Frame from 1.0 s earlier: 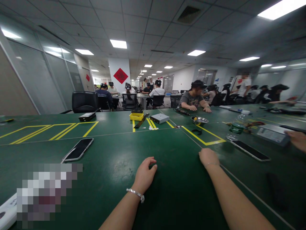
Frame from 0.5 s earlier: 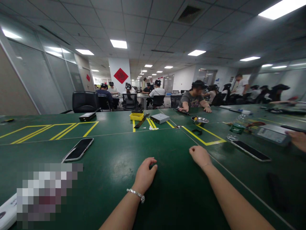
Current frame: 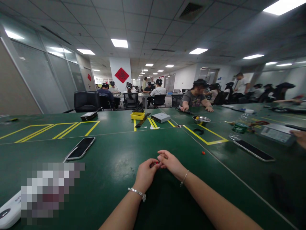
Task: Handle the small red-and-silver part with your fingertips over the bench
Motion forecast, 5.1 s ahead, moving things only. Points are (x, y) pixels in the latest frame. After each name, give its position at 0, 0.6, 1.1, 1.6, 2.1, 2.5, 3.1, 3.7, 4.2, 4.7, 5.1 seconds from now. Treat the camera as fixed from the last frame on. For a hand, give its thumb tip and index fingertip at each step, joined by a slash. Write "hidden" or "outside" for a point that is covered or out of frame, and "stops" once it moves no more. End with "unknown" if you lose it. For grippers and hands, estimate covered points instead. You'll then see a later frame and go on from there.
small red cap: (203, 153) hidden hidden hidden (158, 159) (158, 159) (156, 159) (155, 159) (177, 156) (196, 154) (210, 152)
small silver metal part: hidden hidden (154, 157) (153, 158) (153, 160) (155, 160) (155, 159) (153, 159) (176, 157) (197, 156) (211, 155)
left hand: (158, 165)/(159, 163) (155, 160)/(152, 159) (155, 160)/(154, 158) (154, 159)/(153, 160) (155, 162)/(153, 159) (153, 158)/(155, 163) (155, 162)/(155, 160) (154, 161)/(153, 161) (151, 161)/(150, 156) (151, 161)/(151, 158) (153, 162)/(153, 157)
right hand: (160, 157)/(159, 153) (203, 155)/(201, 157) (166, 157)/(165, 156) (160, 156)/(160, 155) (159, 157)/(159, 159) (159, 157)/(158, 157) (157, 158)/(157, 159) (156, 159)/(155, 160) (183, 148)/(182, 148) (211, 153)/(209, 152) (179, 149)/(178, 142)

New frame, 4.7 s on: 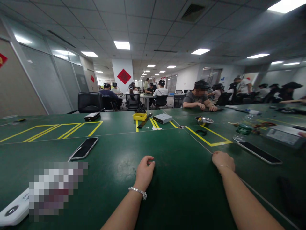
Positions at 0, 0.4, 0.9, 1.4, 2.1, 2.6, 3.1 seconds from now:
small red cap: (199, 156) (213, 154) (213, 154) (213, 154) (213, 154) (213, 154) hidden
small silver metal part: (199, 158) (215, 157) (215, 157) hidden hidden (156, 162) (156, 160)
left hand: (153, 162)/(153, 159) (155, 164)/(155, 158) (156, 164)/(154, 157) (156, 164)/(155, 159) (158, 166)/(157, 161) (157, 164)/(158, 161) (156, 162)/(156, 161)
right hand: (215, 155)/(212, 154) (182, 150)/(180, 143) (191, 150)/(193, 146) (213, 153)/(212, 153) (186, 150)/(185, 151) (173, 153)/(172, 149) (204, 155)/(203, 156)

